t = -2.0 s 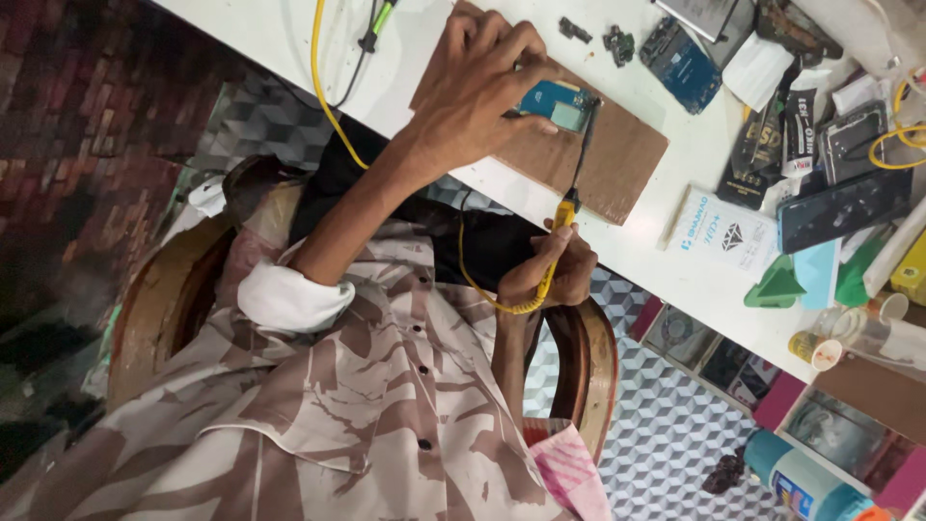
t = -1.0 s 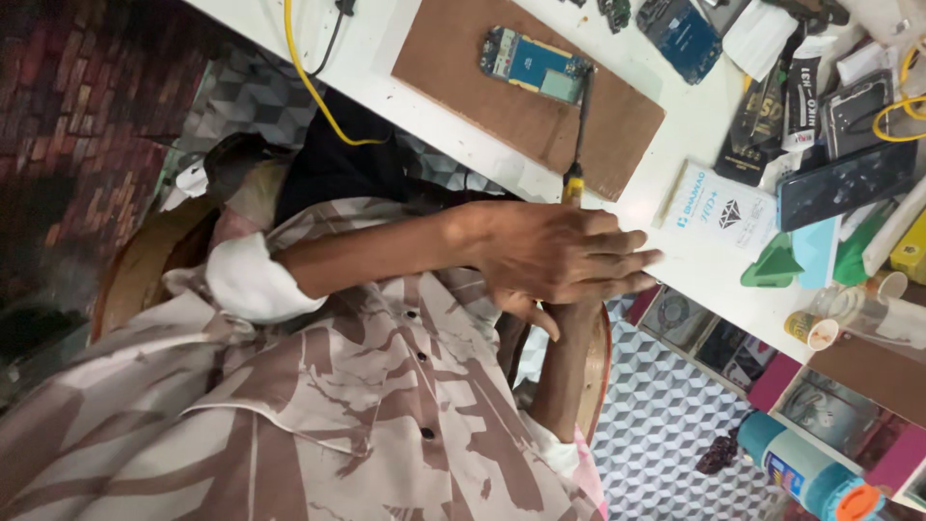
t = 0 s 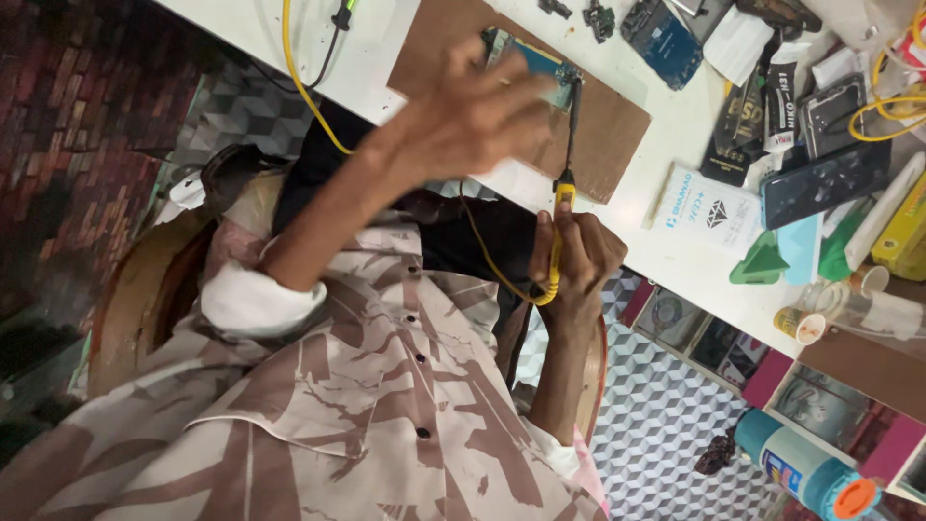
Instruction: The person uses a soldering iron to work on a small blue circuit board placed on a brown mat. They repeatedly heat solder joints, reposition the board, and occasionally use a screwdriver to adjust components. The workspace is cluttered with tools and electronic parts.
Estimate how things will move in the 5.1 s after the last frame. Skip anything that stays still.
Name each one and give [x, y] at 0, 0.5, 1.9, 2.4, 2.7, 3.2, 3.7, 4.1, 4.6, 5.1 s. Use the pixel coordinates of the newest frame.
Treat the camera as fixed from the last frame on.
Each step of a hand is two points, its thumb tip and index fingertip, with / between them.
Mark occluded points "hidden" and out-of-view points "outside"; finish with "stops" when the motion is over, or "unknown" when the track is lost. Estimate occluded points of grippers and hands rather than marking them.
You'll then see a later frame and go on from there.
yellow soldering iron: [564, 191] [602, 209] [716, 316] [901, 448] [862, 314] [793, 250] [686, 244] [684, 236] [701, 219] [684, 208]
blue circuit board with screen: [535, 64] [536, 69] [574, 47] [613, 162] [637, 230] [642, 194] [686, 218] [666, 194] [682, 206] [642, 190]
left hand: [536, 125]/[531, 122] [521, 103]/[519, 27] [542, 62]/[525, 66] [585, 189]/[569, 127] [591, 246]/[600, 243] [590, 204]/[610, 209] [660, 231]/[660, 230] [642, 204]/[648, 195] [711, 142]/[752, 142] [655, 116]/[664, 124]
right hand: [552, 211]/[559, 202] [589, 253]/[615, 234] [681, 391]/[699, 391] [782, 464]/[834, 471] [799, 387]/[864, 316] [765, 310]/[810, 254] [642, 257]/[687, 233] [654, 235]/[650, 227] [660, 216]/[694, 211] [645, 209]/[679, 202]

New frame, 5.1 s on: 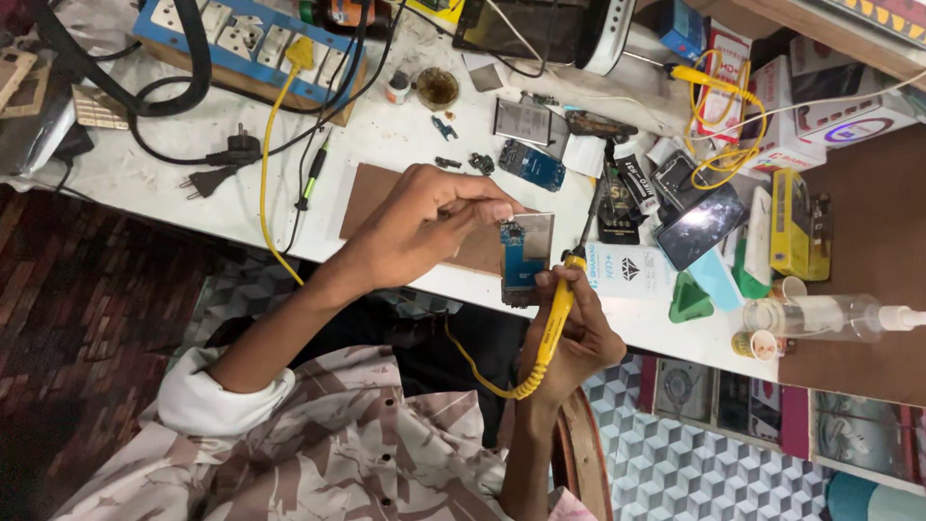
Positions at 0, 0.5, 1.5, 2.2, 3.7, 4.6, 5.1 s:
yellow soldering iron: [573, 266] [566, 270] [562, 288] [601, 292] [611, 254] [602, 252] [601, 256]
blue circuit board with screen: [525, 259] [518, 256] [518, 265] [460, 209] [457, 234] stops
left hand: [502, 213]/[517, 217] [502, 219]/[509, 210] [494, 249]/[502, 238] [438, 212]/[441, 206] [450, 194]/[444, 180] [478, 94]/[486, 88] [479, 100]/[489, 99]
right hand: [549, 276]/[567, 263] [543, 278]/[558, 265] [536, 294]/[549, 288] [587, 317]/[605, 293] [602, 277]/[609, 246] [596, 287]/[615, 259] [589, 284]/[615, 260]

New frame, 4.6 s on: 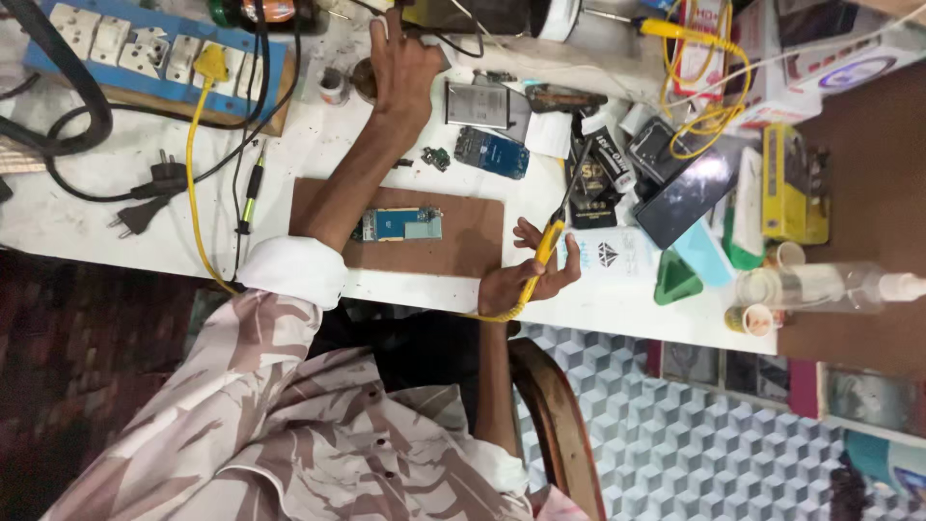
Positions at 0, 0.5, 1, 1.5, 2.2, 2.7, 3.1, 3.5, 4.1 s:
yellow soldering iron: [554, 230] [552, 234] [555, 246] [535, 256] [514, 254] [474, 254] [481, 285] [448, 270] [491, 192]
light blue film sheet: hidden hidden [428, 121] [427, 168] [436, 249] [395, 259] [300, 185] [327, 193] [341, 177]
left hand: [419, 67]/[428, 59] [424, 73]/[435, 71] [397, 129]/[395, 127] [373, 184]/[391, 178] [434, 271]/[420, 257] [397, 272]/[387, 258] [294, 182]/[299, 180] [329, 190]/[324, 181] [344, 173]/[340, 176]
right hand: [546, 269]/[572, 235] [537, 267]/[570, 236] [549, 274]/[569, 252] [524, 301]/[563, 251] [487, 268]/[513, 252] [452, 266]/[472, 251] [509, 313]/[499, 292] [449, 286]/[472, 278] [492, 202]/[500, 190]

